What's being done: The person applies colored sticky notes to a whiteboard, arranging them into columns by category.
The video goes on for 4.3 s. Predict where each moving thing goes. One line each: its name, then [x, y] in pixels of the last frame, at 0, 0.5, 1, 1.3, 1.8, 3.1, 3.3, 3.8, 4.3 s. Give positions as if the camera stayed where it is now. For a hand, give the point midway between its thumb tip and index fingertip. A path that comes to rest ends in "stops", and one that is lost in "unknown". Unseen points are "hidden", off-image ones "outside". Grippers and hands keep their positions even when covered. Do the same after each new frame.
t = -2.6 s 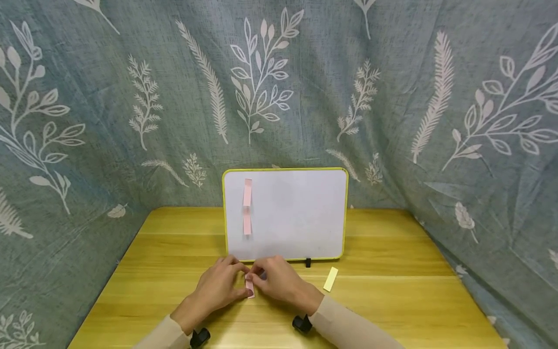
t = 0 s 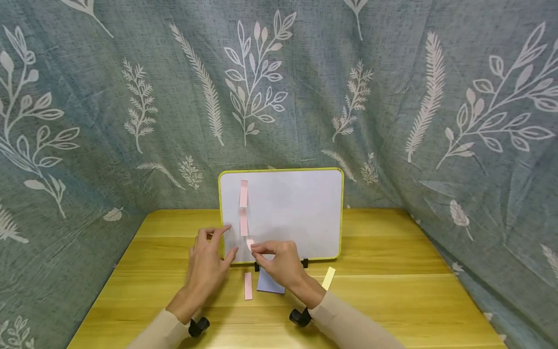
left hand: [243, 235] [241, 222] [242, 222] [243, 222] [247, 219] [247, 220] [247, 222] [248, 226] [247, 231]
right hand: [260, 250] [253, 251] [252, 252] [252, 250] [252, 251] [253, 256] [257, 259] [276, 260] [279, 265]

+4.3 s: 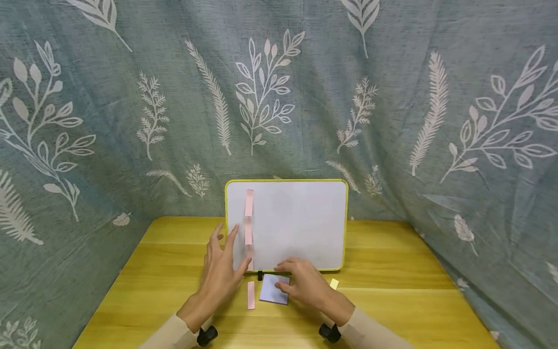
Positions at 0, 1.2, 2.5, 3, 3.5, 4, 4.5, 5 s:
square lavender sticky note: [274, 289] [280, 294] [282, 296] [278, 286] [276, 279] [276, 273] [285, 254] [293, 237]
left hand: [252, 238] [280, 289] [281, 295] [279, 288] [278, 292] stops
right hand: [282, 274] [286, 295] [286, 297] [286, 282] [288, 273] [291, 267] [298, 252] [307, 237]

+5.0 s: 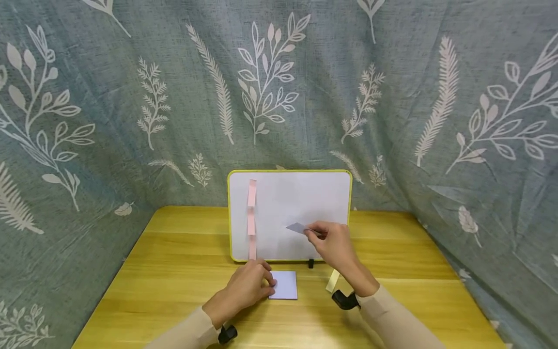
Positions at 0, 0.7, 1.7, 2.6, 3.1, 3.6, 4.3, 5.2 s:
square lavender sticky note: [298, 229] [293, 203] [286, 188] [282, 188] stops
left hand: [281, 286] [285, 260] [274, 174] [279, 173] [279, 174] [279, 174] [279, 176] [280, 207]
right hand: [310, 229] [306, 208] [295, 194] [290, 194] [283, 198] [275, 200] [298, 195] [303, 219]

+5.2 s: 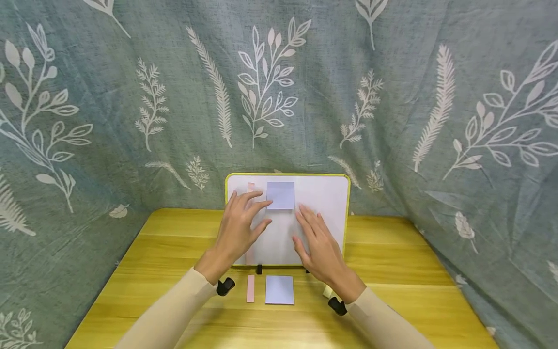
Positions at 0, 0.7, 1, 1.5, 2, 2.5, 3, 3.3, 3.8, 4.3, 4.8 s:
square lavender sticky note: [279, 289] [279, 289] [279, 289] [279, 289] [280, 290] [278, 286] [278, 283] [277, 284] [279, 280] [282, 272] [292, 257]
left hand: [278, 210] [284, 268] [284, 285] [282, 291] [282, 289] [278, 285] [275, 292] stops
right hand: [301, 223] [291, 252] [289, 263] [288, 288] [287, 288] [289, 284] [290, 281] [290, 281] [290, 276] [293, 266] [305, 253]

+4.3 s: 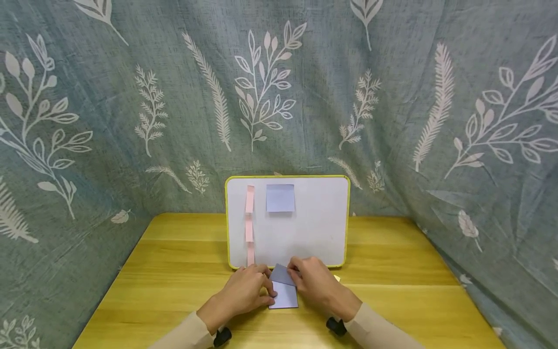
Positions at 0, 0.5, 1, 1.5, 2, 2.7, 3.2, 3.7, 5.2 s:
square lavender sticky note: [282, 274] [292, 259] [295, 239] [287, 226] [283, 225] [281, 225] [280, 226] stops
left hand: [281, 296] [280, 296] [281, 296] [283, 287] [276, 252] [268, 215] [275, 204] [278, 197] [277, 196]
right hand: [294, 268] [306, 255] [311, 239] [301, 236] [293, 233] [288, 233] [288, 234] [288, 234] [277, 238]

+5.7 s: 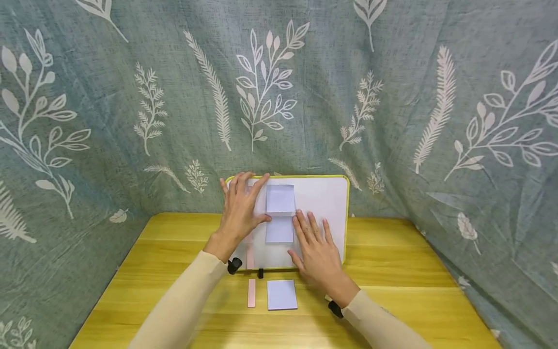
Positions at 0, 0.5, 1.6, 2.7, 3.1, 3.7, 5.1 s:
left hand: [277, 197] [277, 201] [285, 237] [282, 296] stops
right hand: [297, 233] [303, 233] [300, 247] [290, 279] [288, 287] [286, 294] [290, 280]

